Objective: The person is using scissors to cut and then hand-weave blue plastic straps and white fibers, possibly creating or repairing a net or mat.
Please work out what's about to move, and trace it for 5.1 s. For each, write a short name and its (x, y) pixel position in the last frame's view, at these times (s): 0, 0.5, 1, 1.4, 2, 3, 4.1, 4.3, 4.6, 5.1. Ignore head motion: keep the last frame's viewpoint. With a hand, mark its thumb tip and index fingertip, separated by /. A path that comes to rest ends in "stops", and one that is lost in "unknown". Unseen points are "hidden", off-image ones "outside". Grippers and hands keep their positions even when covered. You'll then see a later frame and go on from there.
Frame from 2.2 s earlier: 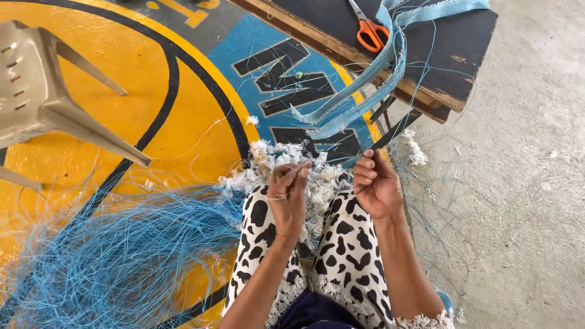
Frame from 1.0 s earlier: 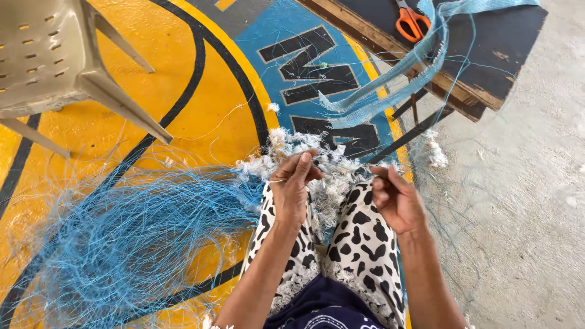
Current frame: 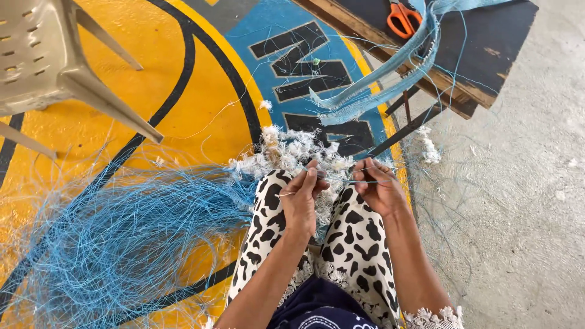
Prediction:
bunch of thin blue plastic strands: (338, 180) (348, 175) (349, 174) (323, 173) (311, 166) (322, 174) (339, 195) (333, 200) (327, 203) (324, 163)
left hand: (315, 172)/(315, 163) (324, 166)/(326, 155) (327, 164)/(329, 155) (306, 161)/(313, 158) (289, 161)/(298, 160) (298, 164)/(310, 167) (337, 196)/(346, 209) (324, 191)/(337, 201) (311, 189)/(326, 196) (311, 167)/(320, 162)
right hand: (371, 161)/(363, 165) (381, 159)/(369, 161) (386, 159)/(374, 163) (372, 210)/(374, 217) (384, 198)/(383, 200) (390, 262)/(386, 263) (333, 177)/(334, 176) (352, 101)/(349, 106) (345, 111)/(345, 113) (335, 141)/(340, 138)

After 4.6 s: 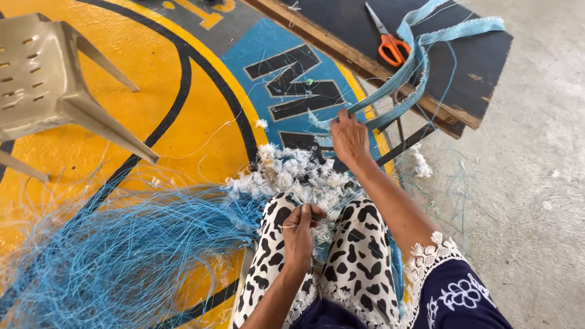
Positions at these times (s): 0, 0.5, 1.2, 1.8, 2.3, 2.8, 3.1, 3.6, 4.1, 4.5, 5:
bunch of thin blue plastic strands: (322, 219) (318, 180) (324, 184) (327, 195) (320, 169) (315, 161) (272, 165) (272, 184) (273, 202) (273, 216) (336, 251)
left hand: (305, 207)/(320, 212) (305, 185)/(314, 180) (307, 183)/(317, 181) (312, 191)/(323, 192) (305, 168)/(313, 164) (302, 159)/(309, 156) (257, 165)/(271, 165) unknown
right hand: (335, 130)/(335, 132) (327, 159)/(332, 157) (339, 175)/(336, 171) (330, 132)/(333, 136) (323, 162)/(326, 158) (326, 172)/(320, 147) (331, 159)/(322, 160) (411, 90)/(413, 88) (385, 108)/(397, 85) (311, 240)/(289, 230) (349, 253)/(349, 256)

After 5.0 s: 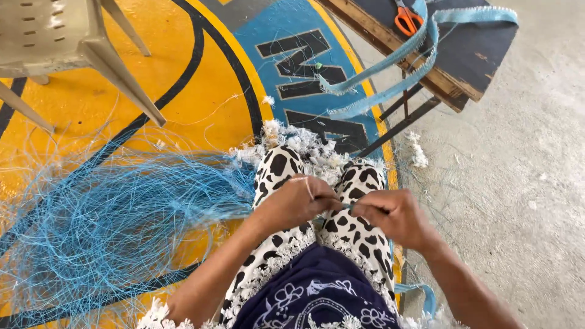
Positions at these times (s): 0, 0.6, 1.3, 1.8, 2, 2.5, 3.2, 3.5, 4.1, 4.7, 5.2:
bunch of thin blue plastic strands: (346, 207) (339, 191) (341, 202) (338, 192) (337, 185) (339, 194) (347, 197) (328, 212) (196, 161) (167, 167) hidden
left hand: (339, 209)/(337, 211) (335, 194)/(340, 204) (340, 203)/(339, 221) (335, 205)/(339, 213) (334, 193)/(326, 203) (339, 205)/(337, 207) (333, 220)/(340, 200) (330, 215)/(330, 233) (115, 184)/(129, 181) (20, 195)/(19, 196) (178, 214)/(180, 203)
right hand: (357, 210)/(356, 214) (342, 205)/(336, 209) (348, 215)/(348, 218) (352, 177)/(348, 175) (349, 194)/(345, 189) (344, 201)/(343, 200) (354, 188)/(354, 191) (337, 227)/(329, 200) (308, 157)/(309, 157) (265, 142)/(271, 145) (373, 107)/(374, 107)

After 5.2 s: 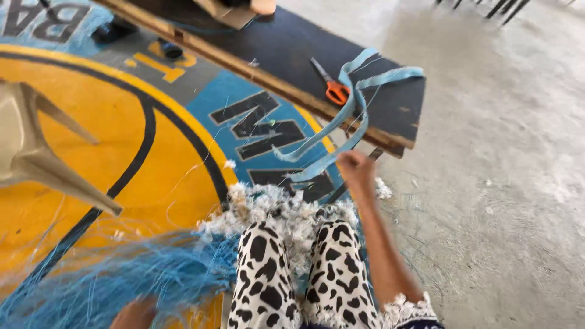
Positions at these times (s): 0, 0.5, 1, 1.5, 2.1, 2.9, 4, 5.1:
frayed light blue woven strap: (346, 111) (373, 99) (427, 66) (561, 114) (395, 204) (305, 216) (322, 237) (368, 261)
left hand: (152, 299)/(153, 286) (311, 192)/(316, 186) (304, 188)/(310, 181) (380, 129)/(398, 135) (259, 161)/(270, 160) (237, 168)/(247, 170) (273, 208)/(275, 199) (316, 229)/(322, 227)
right hand: (338, 158)/(339, 158) (345, 115)/(374, 105) (431, 38)/(447, 30) (521, 115)/(546, 93) (478, 197)/(451, 199) (323, 226)/(309, 192) (392, 226)/(386, 223) (331, 240)/(329, 216)

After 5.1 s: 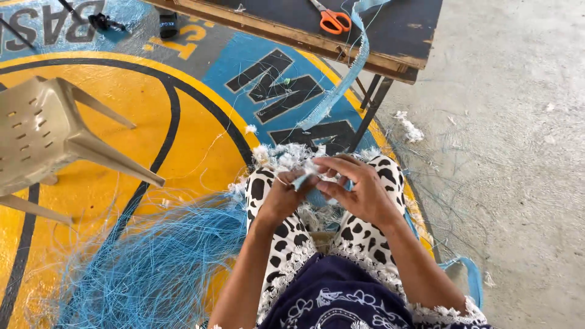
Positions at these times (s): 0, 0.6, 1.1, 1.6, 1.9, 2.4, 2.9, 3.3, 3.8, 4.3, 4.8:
frayed light blue woven strap: (315, 187) (313, 180) (323, 216) (326, 214) (319, 200) (321, 202) (313, 200) (316, 205) stops
left hand: (316, 181)/(323, 179) (290, 179)/(294, 169) (289, 189)/(289, 182) (288, 185)/(286, 177) (278, 184)/(285, 179) (324, 196)/(329, 196) (316, 191)/(321, 192) (318, 196)/(323, 198) stops
right hand: (318, 185)/(313, 164) (320, 190)/(315, 167) (339, 214)/(334, 203) (381, 223)/(375, 212) (385, 224)/(380, 214) (323, 192)/(320, 187) (338, 173)/(333, 178) (327, 184)/(323, 184) (322, 186)/(321, 186) (327, 181)/(328, 185) (317, 188)/(318, 192)

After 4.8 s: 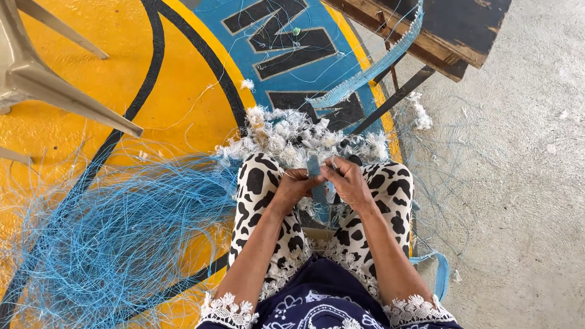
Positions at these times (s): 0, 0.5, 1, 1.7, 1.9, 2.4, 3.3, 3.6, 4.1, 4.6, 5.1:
frayed light blue woven strap: (318, 190) (317, 190) (316, 189) (325, 182) (364, 189) (338, 183) (311, 186) (313, 186) (326, 188) (316, 184) (305, 182)
thin blue plastic strands: hidden hidden hidden (469, 212) (466, 210) (404, 213) hidden hidden (379, 184) (405, 204) (521, 205)
left hand: (323, 178)/(323, 180) (319, 173)/(322, 176) (321, 175)/(324, 179) (328, 161)/(334, 170) (376, 189)/(375, 200) (335, 176)/(338, 180) (309, 172)/(312, 171) (312, 172)/(314, 171) (329, 182)/(334, 187) (319, 175)/(324, 182) (302, 165)/(309, 172)
right hand: (322, 168)/(321, 172) (334, 161)/(330, 163) (342, 158)/(331, 163) outside outside (333, 202)/(349, 181) (323, 159)/(316, 161) (313, 161)/(310, 167) (400, 123)/(400, 140) (327, 180)/(334, 171) (573, 174)/(564, 192)

